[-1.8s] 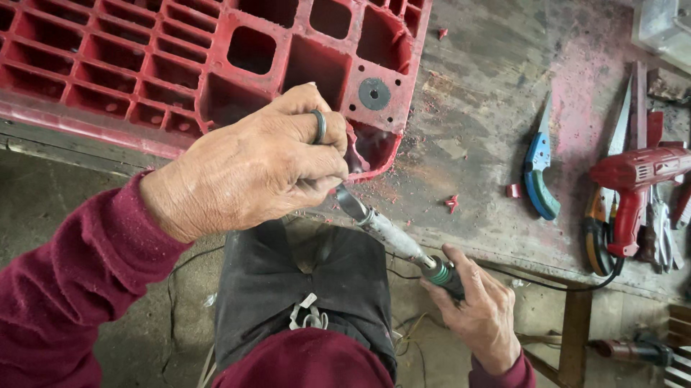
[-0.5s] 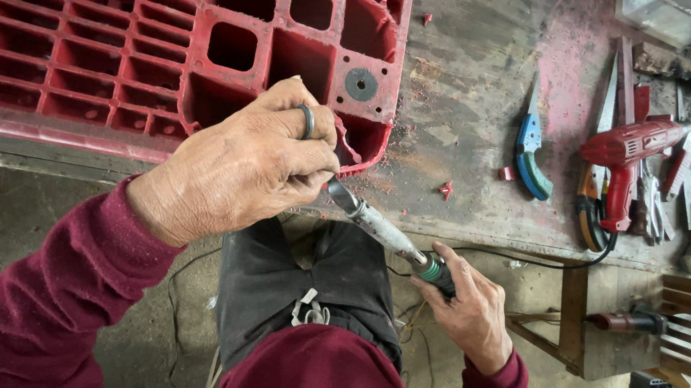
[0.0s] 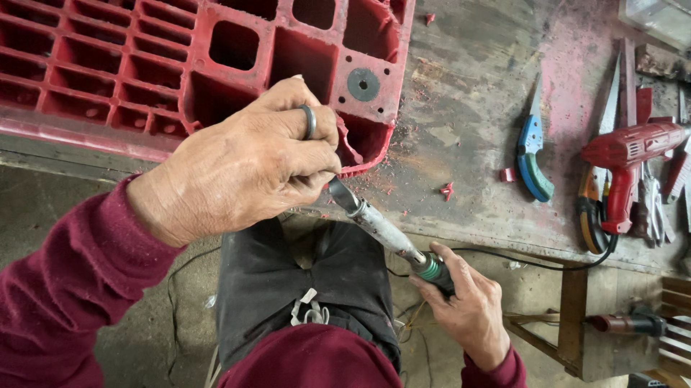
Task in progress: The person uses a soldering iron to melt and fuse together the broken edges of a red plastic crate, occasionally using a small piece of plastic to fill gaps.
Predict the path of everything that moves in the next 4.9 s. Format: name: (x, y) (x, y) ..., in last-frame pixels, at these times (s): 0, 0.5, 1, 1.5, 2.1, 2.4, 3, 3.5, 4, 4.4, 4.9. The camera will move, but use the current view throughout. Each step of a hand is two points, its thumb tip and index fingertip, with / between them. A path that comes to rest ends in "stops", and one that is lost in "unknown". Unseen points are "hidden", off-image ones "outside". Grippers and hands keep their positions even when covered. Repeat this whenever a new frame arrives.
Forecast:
soldering iron with green handle: (399, 242) (473, 180) (481, 168) (481, 168) (481, 168) (481, 168) (481, 168) (481, 168) (481, 168) (481, 168) (488, 167)
left hand: (327, 185)/(332, 177) (325, 184)/(314, 187) (320, 192)/(313, 191) (317, 193)/(320, 180) (321, 188)/(317, 178) (317, 182)/(314, 175) (312, 184)/(317, 176) (313, 178)/(315, 175) (315, 180)/(316, 175) (315, 180)/(314, 175) (316, 187)/(322, 173)
right hand: (415, 279)/(434, 246) (478, 218)/(503, 203) (380, 155)/(385, 113) (352, 215)/(334, 194) (344, 194)/(319, 185) (408, 214)/(416, 210) (364, 164)/(360, 179) (390, 91)/(409, 93) (348, 198)/(389, 171) (343, 179)/(376, 166) (476, 226)/(498, 210)

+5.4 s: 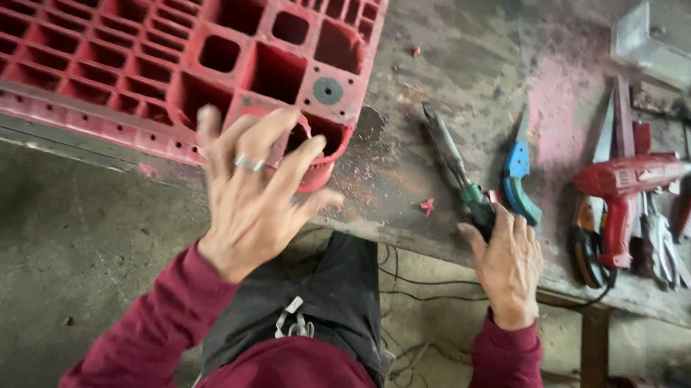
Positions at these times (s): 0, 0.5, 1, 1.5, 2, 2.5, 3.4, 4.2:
soldering iron with green handle: (462, 178) (472, 175) (385, 276) (502, 171) (509, 189) (508, 203) (480, 238) (549, 260)
small crumpled grey rag: hidden hidden hidden hidden (629, 54) (687, 78) (609, 102) (482, 205)
left hand: (331, 185)/(310, 149) (298, 173)/(303, 156) (347, 124)/(344, 112) (455, 261)/(466, 238) (497, 216)/(498, 210) (683, 74)/(680, 74) (600, 105)/(604, 103) (486, 185)/(498, 186)
right hand: (463, 224)/(496, 202) (476, 220)/(493, 214) (379, 327)/(387, 298) (490, 240)/(485, 210) (507, 221)/(494, 207) (509, 223)/(496, 207) (480, 265)/(468, 244) (539, 270)/(519, 251)

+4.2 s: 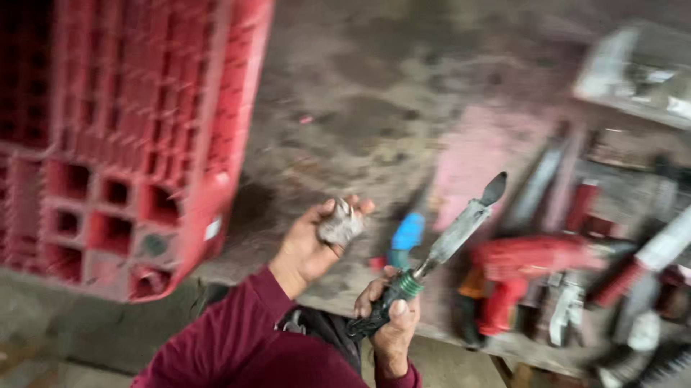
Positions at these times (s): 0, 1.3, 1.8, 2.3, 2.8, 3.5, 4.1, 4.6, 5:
soldering iron with green handle: (434, 257) (252, 353) (261, 365) outside outside outside outside outside outside
small crumpled grey rag: (341, 224) (153, 382) (91, 282) (64, 277) stops
left hand: (328, 207)/(346, 198) outside/(133, 367) (106, 355)/(50, 327) outside outside outside outside outside outside
right hand: (400, 302)/(390, 269) outside/(244, 370) outside outside outside outside outside outside outside

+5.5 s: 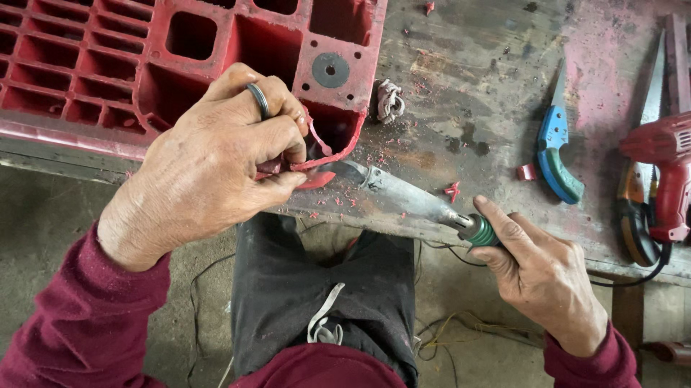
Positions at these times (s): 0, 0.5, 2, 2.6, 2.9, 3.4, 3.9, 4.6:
soldering iron with green handle: (443, 213) (441, 208) (345, 280) (314, 296) (294, 300) (294, 301) (285, 303) (307, 294)
left hand: (297, 178)/(286, 158) (292, 178)/(287, 161) (324, 184)/(338, 158) (311, 180)/(330, 172) (310, 182)/(328, 171) (309, 189)/(319, 178) (309, 188)/(319, 183) (302, 189)/(320, 178)
right hand: (471, 250)/(484, 196) (469, 239)/(479, 190) (378, 324)/(334, 318) (336, 361)/(292, 353) (308, 368)/(274, 350) (296, 378)/(255, 371) (260, 378)/(242, 374) (307, 371)/(283, 353)

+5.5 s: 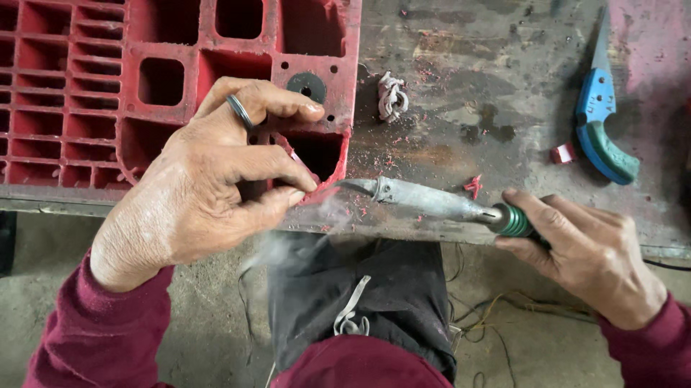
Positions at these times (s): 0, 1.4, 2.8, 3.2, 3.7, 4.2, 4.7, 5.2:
soldering iron with green handle: (464, 210) (472, 172) (464, 173) (485, 162) (487, 206) (470, 184) (478, 173) (494, 199)
small crumpled grey rag: (392, 97) (392, 97) (392, 97) (392, 97) (392, 97) (387, 107) (389, 226) (394, 224)
left hand: (293, 198)/(311, 189) (291, 215)/(305, 209) (287, 216)/(297, 211) (287, 217)/(299, 206) (388, 230)/(376, 199) (404, 138)/(401, 116) (394, 239)/(387, 212) (419, 246)/(411, 225)
right hand: (501, 241)/(514, 186) (517, 189)/(523, 127) (509, 187)/(525, 134) (530, 186)/(546, 130) (507, 262)/(491, 241) (454, 244)/(461, 225) (461, 235)/(463, 220) (481, 246)/(486, 222)

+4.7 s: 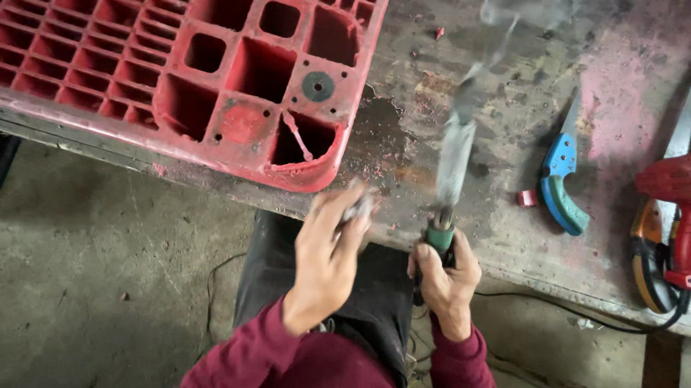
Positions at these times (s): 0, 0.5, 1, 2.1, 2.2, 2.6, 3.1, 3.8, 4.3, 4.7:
soldering iron with green handle: (448, 192) (459, 219) (452, 210) (427, 224) (419, 233) (387, 249) (383, 247) (394, 245) stops
small crumpled grey rag: (360, 207) (364, 197) (302, 121) (294, 44) (318, 57) (300, 43) (303, 57) stops
left hand: (361, 221)/(361, 194) (381, 222)/(377, 196) (319, 164)/(323, 137) (298, 76)/(300, 18) (321, 75)/(326, 23) (282, 57)/outside (268, 153)/(278, 146) (269, 163)/(285, 159) (269, 164)/(283, 158) (267, 165)/(281, 163)
right hand: (424, 245)/(429, 233) (440, 259)/(448, 240) (428, 257)/(440, 237) (417, 268)/(422, 252) (417, 280)/(421, 256) (400, 298)/(408, 262) (398, 292)/(415, 249) (418, 300)/(439, 244) (421, 305)/(444, 246) (426, 304)/(446, 244)

